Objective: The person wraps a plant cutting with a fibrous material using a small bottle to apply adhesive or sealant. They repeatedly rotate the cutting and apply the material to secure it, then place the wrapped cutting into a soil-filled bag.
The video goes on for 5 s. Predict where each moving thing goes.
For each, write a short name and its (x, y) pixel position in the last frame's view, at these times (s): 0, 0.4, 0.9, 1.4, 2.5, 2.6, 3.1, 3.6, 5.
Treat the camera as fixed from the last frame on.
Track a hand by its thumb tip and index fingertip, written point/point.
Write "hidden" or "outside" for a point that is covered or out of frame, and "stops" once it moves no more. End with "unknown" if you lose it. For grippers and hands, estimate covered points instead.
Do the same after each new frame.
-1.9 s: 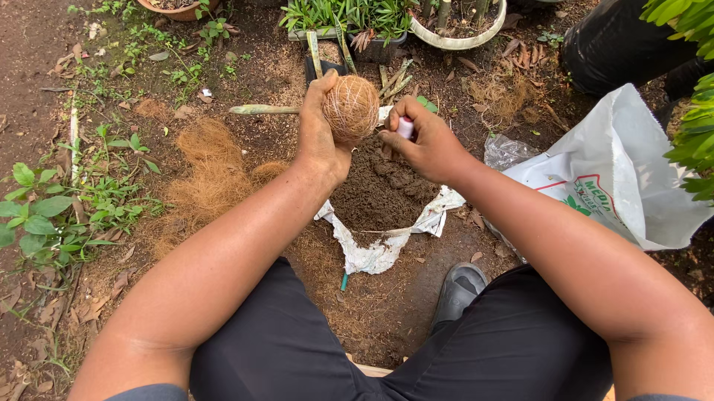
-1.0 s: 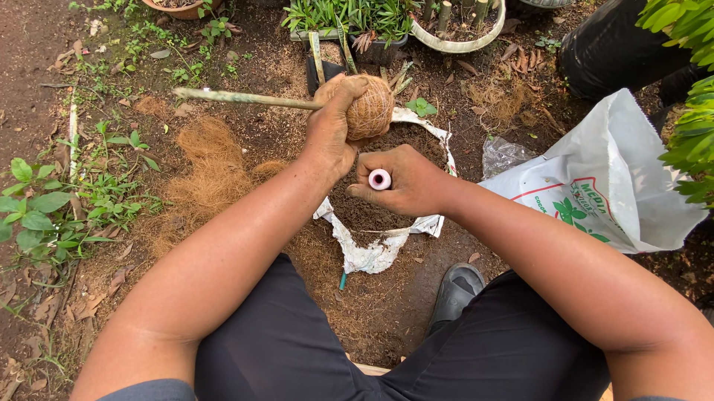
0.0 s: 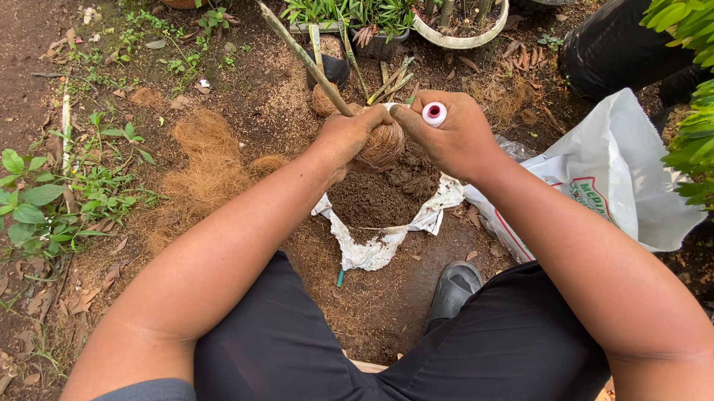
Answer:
plant cutting with coconut fiber ball: (382, 143) (389, 154) (392, 158) (408, 158) (400, 149) (400, 149) (403, 141) (349, 98) (351, 110)
white thread spool with red core: (434, 114) (449, 103) (462, 94) (460, 89) (491, 80) (483, 84) (449, 99) (424, 120) (377, 167)
left hand: (390, 116)/(387, 123) (405, 131)/(398, 133) (408, 127)/(405, 128) (421, 171)/(417, 142) (395, 162)/(411, 120) (395, 166)/(414, 123) (396, 125)/(410, 106) (318, 66)/(356, 70) (329, 79)/(345, 89)
right hand: (397, 112)/(416, 134) (412, 104)/(430, 127) (423, 91)/(443, 119) (425, 85)/(438, 114) (457, 75)/(469, 98) (448, 80)/(463, 103) (423, 89)/(415, 106) (408, 95)/(414, 116) (353, 183)/(358, 176)

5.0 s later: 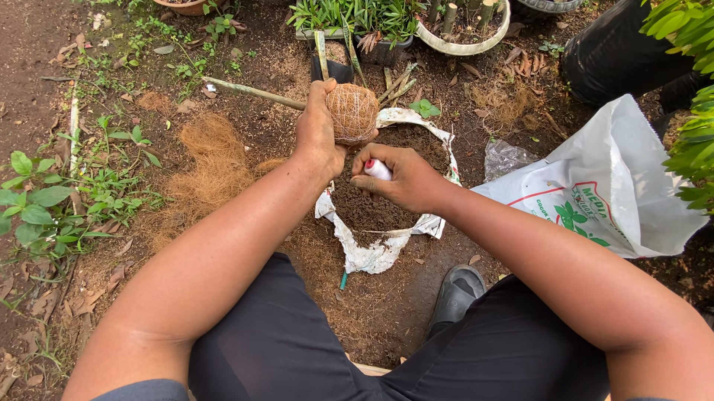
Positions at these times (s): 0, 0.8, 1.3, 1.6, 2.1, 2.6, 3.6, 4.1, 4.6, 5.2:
plant cutting with coconut fiber ball: (351, 113) (363, 127) (382, 167) (390, 172) (398, 177) (398, 166) (417, 191) (404, 155) (373, 119) (358, 113)
white thread spool with red core: (377, 169) (378, 206) (414, 149) (433, 129) (452, 112) (465, 110) (448, 105) (435, 133) (424, 122) (390, 182)
left hand: (330, 82)/(346, 92) (356, 97)/(357, 114) (391, 135)/(378, 144) (402, 141)/(393, 156) (411, 151)/(405, 162) (405, 179)/(406, 146) (420, 216)/(438, 137) (400, 144)/(416, 122) (358, 93)/(372, 85) (345, 83)/(348, 79)
right hand: (354, 185)/(358, 177) (351, 225)/(374, 220) (386, 145)/(405, 148) (403, 123)/(425, 129) (423, 107)/(442, 120) (430, 112)/(448, 129) (417, 92)/(426, 112) (426, 82)/(435, 111) (416, 111)/(418, 118) (376, 200)/(399, 191)

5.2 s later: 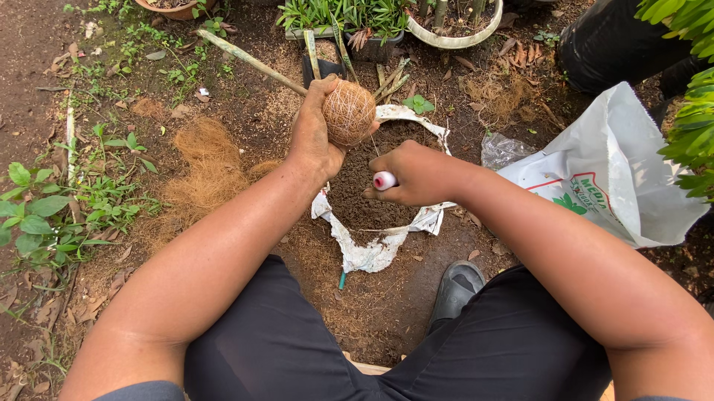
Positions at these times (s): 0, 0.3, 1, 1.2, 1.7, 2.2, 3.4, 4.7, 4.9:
plant cutting with coconut fiber ball: (348, 111) (349, 115) (361, 143) (368, 154) (377, 152) (388, 158) (379, 178) (402, 158) (389, 132)
white thread spool with red core: (383, 180) (380, 178) (413, 125) (412, 121) (428, 106) (426, 115) (436, 137) (435, 127) (431, 130)
left hand: (333, 81)/(337, 77) (349, 89)/(350, 87) (371, 110)/(377, 125) (380, 116)/(386, 129) (386, 102)/(399, 137) (408, 177)/(402, 135) (359, 205)/(391, 162) (404, 194)/(421, 135) (393, 140)/(397, 94)
right hand: (369, 199)/(392, 189) (380, 194)/(387, 184) (381, 136)/(395, 141) (383, 124)/(402, 133) (397, 107)/(422, 119) (395, 121)/(412, 130) (404, 155)/(430, 145) (420, 93)/(424, 107) (419, 88)/(412, 105)

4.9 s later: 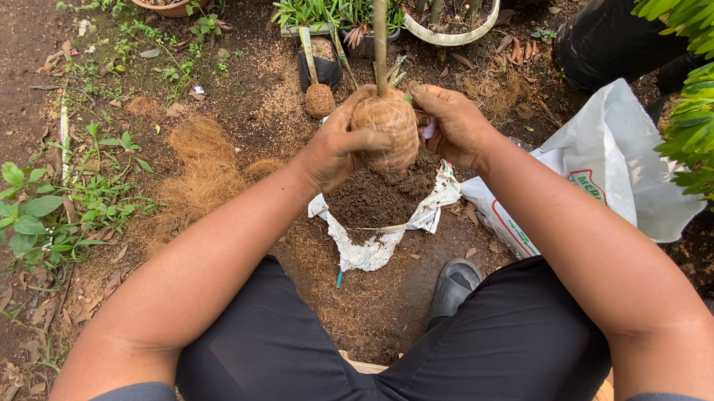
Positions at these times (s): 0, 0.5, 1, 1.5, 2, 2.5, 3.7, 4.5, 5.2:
plant cutting with coconut fiber ball: (386, 130) (358, 107) (348, 106) (353, 127) (362, 130) (385, 142) (377, 166) (398, 172) (421, 184)
white thread spool with red core: (428, 128) (420, 137) (419, 147) (413, 170) (412, 159) (422, 146) (440, 110) (478, 74) (441, 94)
left hand: (390, 138)/(394, 91) (342, 73)/(359, 74) (332, 73)/(340, 74) (358, 97)/(355, 104) (374, 103)/(353, 102) (403, 171)/(375, 116) (367, 199)/(393, 146) (384, 193)/(412, 140) (419, 213)/(446, 149)
right hand: (416, 86)/(410, 103) (402, 107)/(415, 124) (393, 128)/(408, 143) (400, 197)/(420, 195) (396, 186)/(422, 185) (413, 173)/(425, 177) (416, 135)/(434, 133) (442, 76)/(459, 93) (414, 102)/(427, 114)

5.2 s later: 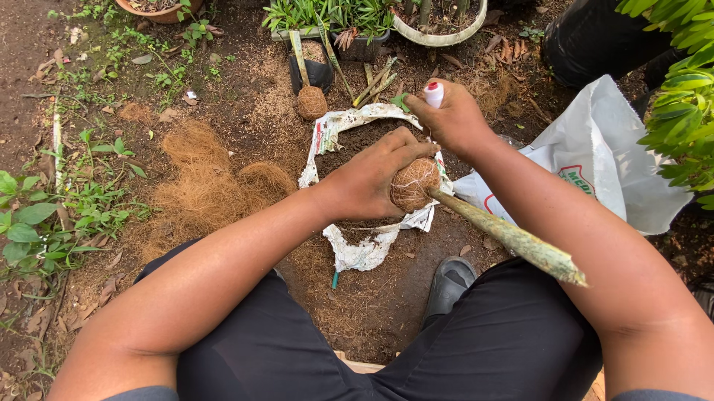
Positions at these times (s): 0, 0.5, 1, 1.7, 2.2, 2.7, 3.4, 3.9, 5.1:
plant cutting with coconut fiber ball: (414, 184) (389, 140) (352, 101) (345, 97) (346, 96) (363, 125) (397, 165) (408, 170) (365, 106)
white thread spool with red core: (433, 94) (427, 102) (419, 113) (372, 162) (358, 190) (382, 152) (438, 86) (425, 92) (409, 138)
left hand: (413, 212)/(438, 148) (408, 177)/(399, 105) (333, 77)/(348, 79) (336, 76)/(325, 74) (378, 105)/(335, 71) (348, 90)/(363, 104) (387, 120)/(396, 123) (393, 125)/(407, 124) (360, 89)/(358, 74)
right hand: (406, 102)/(420, 114) (414, 86)/(412, 104) (404, 98)/(412, 113) (350, 179)/(373, 172) (336, 207)/(358, 202) (350, 166)/(365, 162) (417, 75)/(429, 91) (406, 84)/(415, 90) (392, 130)/(380, 126)

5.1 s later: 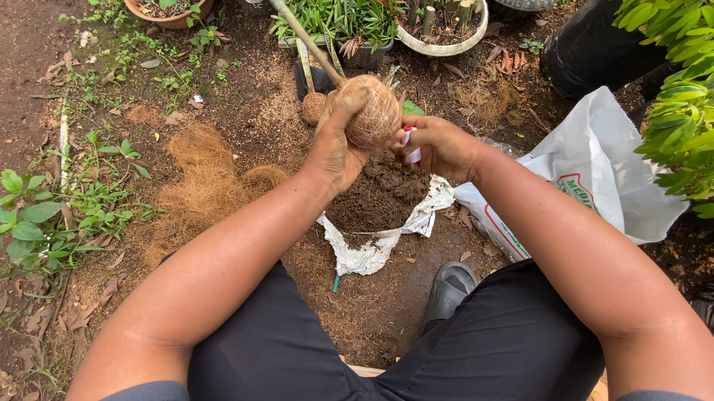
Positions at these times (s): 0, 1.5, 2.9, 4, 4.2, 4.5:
plant cutting with coconut fiber ball: (369, 111) (377, 151) (384, 156) (394, 152) (395, 152) (379, 136)
white thread spool with red core: (411, 144) (408, 132) (417, 113) (423, 110) (415, 118) hidden
left hand: (365, 95)/(363, 80) (382, 143)/(376, 122) (383, 154)/(388, 126) (379, 144)/(409, 112) (378, 143)/(407, 111) (362, 123)/(396, 105)
right hand: (395, 136)/(383, 131) (413, 107)/(394, 121) (400, 125)/(404, 112) (408, 104)/(406, 114) (400, 117)/(393, 121) (407, 111)/(388, 115)

